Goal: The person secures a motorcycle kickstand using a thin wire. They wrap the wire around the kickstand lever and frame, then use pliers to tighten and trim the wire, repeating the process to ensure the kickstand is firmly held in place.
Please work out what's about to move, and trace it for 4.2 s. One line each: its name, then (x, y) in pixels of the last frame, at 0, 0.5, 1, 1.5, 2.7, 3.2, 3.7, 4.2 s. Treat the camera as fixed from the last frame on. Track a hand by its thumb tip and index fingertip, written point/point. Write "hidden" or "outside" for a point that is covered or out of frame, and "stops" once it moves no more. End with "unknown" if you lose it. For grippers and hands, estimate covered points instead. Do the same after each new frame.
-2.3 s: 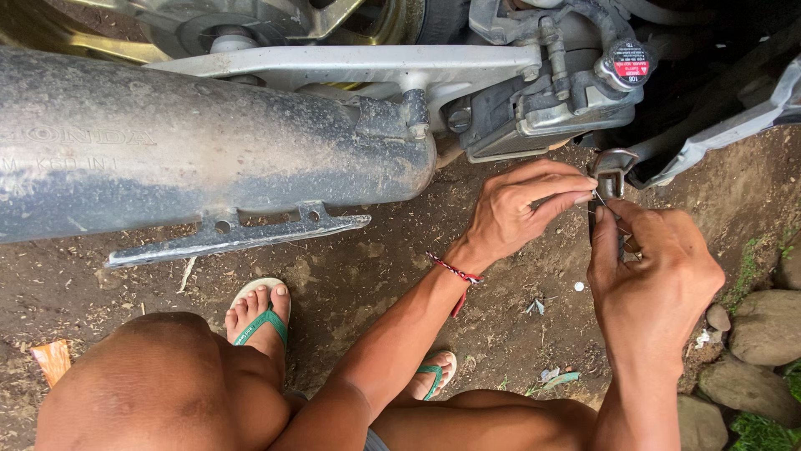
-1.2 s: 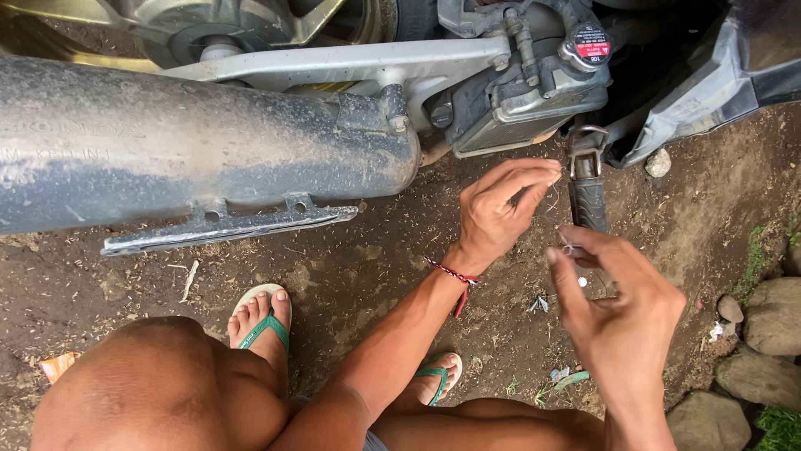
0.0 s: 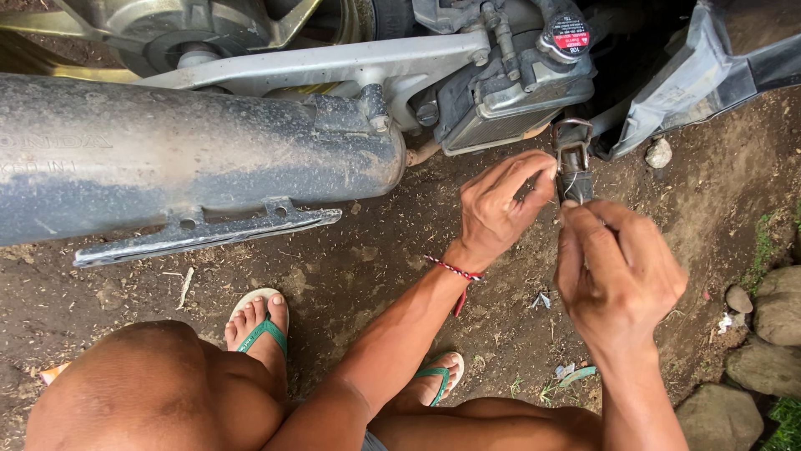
thin silver wire: (572, 182) (584, 165) (564, 156) (566, 159) (553, 181) (550, 192) (549, 199) (548, 205)
right hand: (573, 212)/(572, 211) (597, 185)/(601, 187) (562, 175)/(582, 166) (590, 186)/(587, 168) (574, 191)/(571, 195) (575, 205)/(577, 200) (543, 207)/(532, 196) (534, 246)/(541, 231)

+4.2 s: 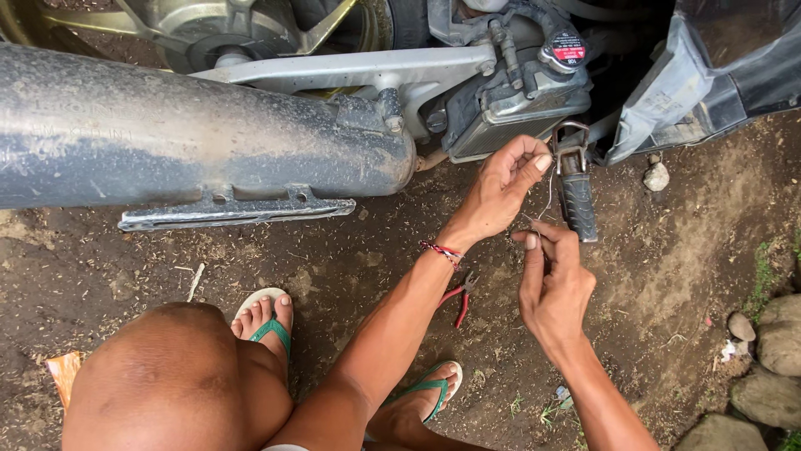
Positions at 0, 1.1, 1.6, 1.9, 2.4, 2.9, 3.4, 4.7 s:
folding footpeg with black rubber grip: (577, 199) (570, 168) (570, 145) (570, 145) (584, 165) (580, 197) stops
thin silver wire: (548, 200) (575, 196) (562, 187) (560, 184) hidden hidden hidden hidden
left hand: (548, 161)/(550, 158) (544, 161)/(541, 155) (540, 155)/(540, 156) (540, 151)/(536, 144) (593, 185)/(584, 150) (590, 244)/(581, 241) (555, 177)/(553, 157) (551, 172)/(541, 142)
right hand: (534, 237)/(541, 223) (608, 203)/(590, 194) (562, 209)/(568, 200) (563, 206)/(552, 202) (536, 218)/(532, 218) (526, 199)/(508, 184) (529, 222)/(529, 190) (585, 203)/(599, 186)

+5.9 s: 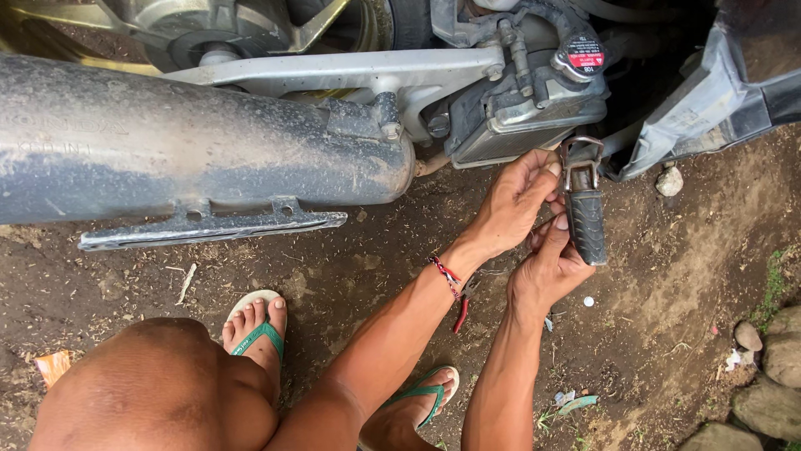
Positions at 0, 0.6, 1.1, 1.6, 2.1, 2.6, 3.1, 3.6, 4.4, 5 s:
thin silver wire: (558, 194) (558, 195) (541, 238) (539, 219) (525, 257) (523, 243) (524, 229) (529, 224) (546, 219) (531, 232)
left hand: (559, 169)/(566, 175) (549, 181)/(551, 167) (551, 181)/(556, 165) (558, 176)/(551, 172) (536, 190)/(536, 187) (556, 193)/(565, 153) (536, 180)/(559, 141) (536, 207)/(559, 176) (537, 176)/(547, 168) (530, 187)/(545, 172)
right hand: (563, 214)/(557, 200) (552, 213)/(556, 202) (551, 209)/(558, 194) (493, 261)/(496, 248) (560, 236)/(560, 222) (564, 224)/(566, 215) (557, 208)/(558, 198) (556, 202)/(562, 195) (518, 255)/(525, 234) (544, 261)/(556, 211)

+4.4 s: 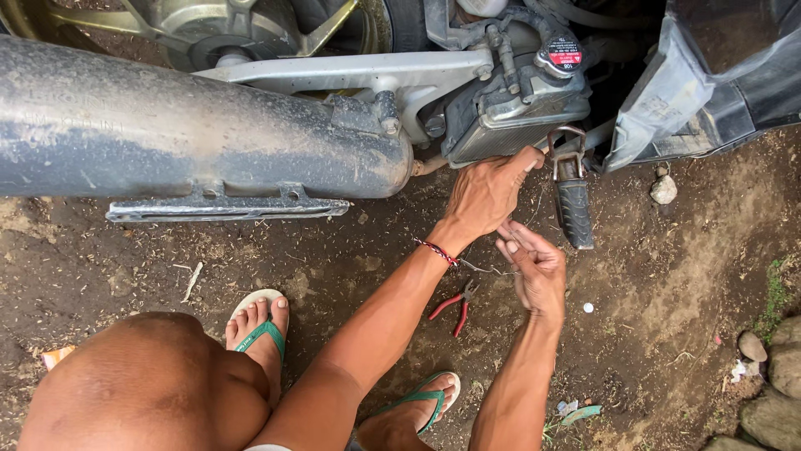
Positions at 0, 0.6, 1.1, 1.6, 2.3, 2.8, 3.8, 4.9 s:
folding footpeg with black rubber grip: (573, 204) (573, 204) (573, 204) (573, 204) (573, 204) (573, 204) (573, 204) (574, 146)
thin silver wire: (536, 207) (520, 216) (545, 191) (547, 186) (543, 172) (548, 174) (547, 175) (549, 157)
left hand: (525, 166)/(535, 159) (519, 174)/(533, 161) (543, 169)/(541, 171) (528, 174)/(544, 160) (528, 155)/(535, 165) (544, 175)/(549, 174) (539, 150)/(541, 172) (540, 157)/(549, 160)
right hand: (512, 247)/(518, 226) (532, 240)/(543, 196) (542, 206)/(545, 193) (551, 200)/(547, 189) (547, 193)/(550, 192) (552, 189)/(558, 193) (546, 196)/(554, 195) (544, 153)/(616, 144)

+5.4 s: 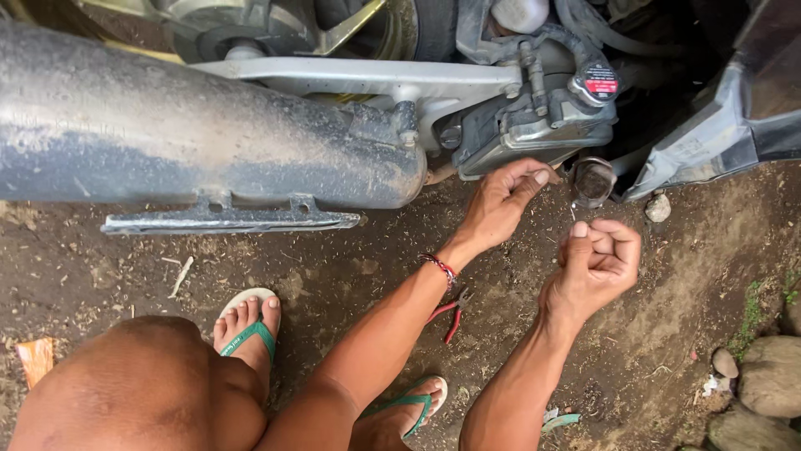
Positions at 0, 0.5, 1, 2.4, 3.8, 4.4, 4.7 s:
thin silver wire: (572, 210) (574, 207) (568, 210) (570, 206) (569, 209) (560, 189) (567, 212)
left hand: (550, 171)/(559, 176) (569, 204)/(576, 203) (563, 221)/(577, 162) (557, 211)/(569, 207) (551, 225)/(558, 218) (542, 176)/(550, 174) (567, 198)/(571, 197)
right hand: (579, 222)/(596, 226) (558, 215)/(582, 205) (551, 216)/(536, 229) (537, 219)/(527, 225) (569, 212)/(564, 209) (561, 229)/(545, 245) (562, 227)/(543, 239)

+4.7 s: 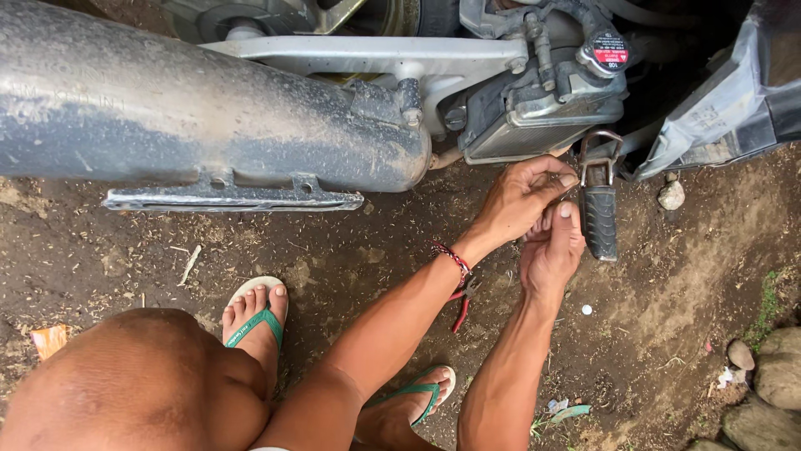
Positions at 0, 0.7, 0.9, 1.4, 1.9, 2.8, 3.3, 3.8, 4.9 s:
thin silver wire: (574, 190) (575, 185) (576, 183) (566, 186) (576, 178) hidden hidden (513, 234) (523, 238)
left hand: (575, 175)/(579, 175) (559, 171)/(562, 167) (582, 172)/(590, 165) (563, 205)/(564, 203) (565, 188)/(583, 168) (573, 208)/(565, 180) (558, 181)/(554, 155) (577, 155)/(591, 158) (557, 154)/(569, 156)
right hand: (570, 206)/(551, 219) (568, 210)/(558, 207) (563, 209)/(553, 207) (571, 162)/(564, 157) (567, 160)/(563, 146) (532, 195)/(535, 175) (532, 161)/(537, 161) (538, 238)/(550, 235) (547, 205)/(544, 198)

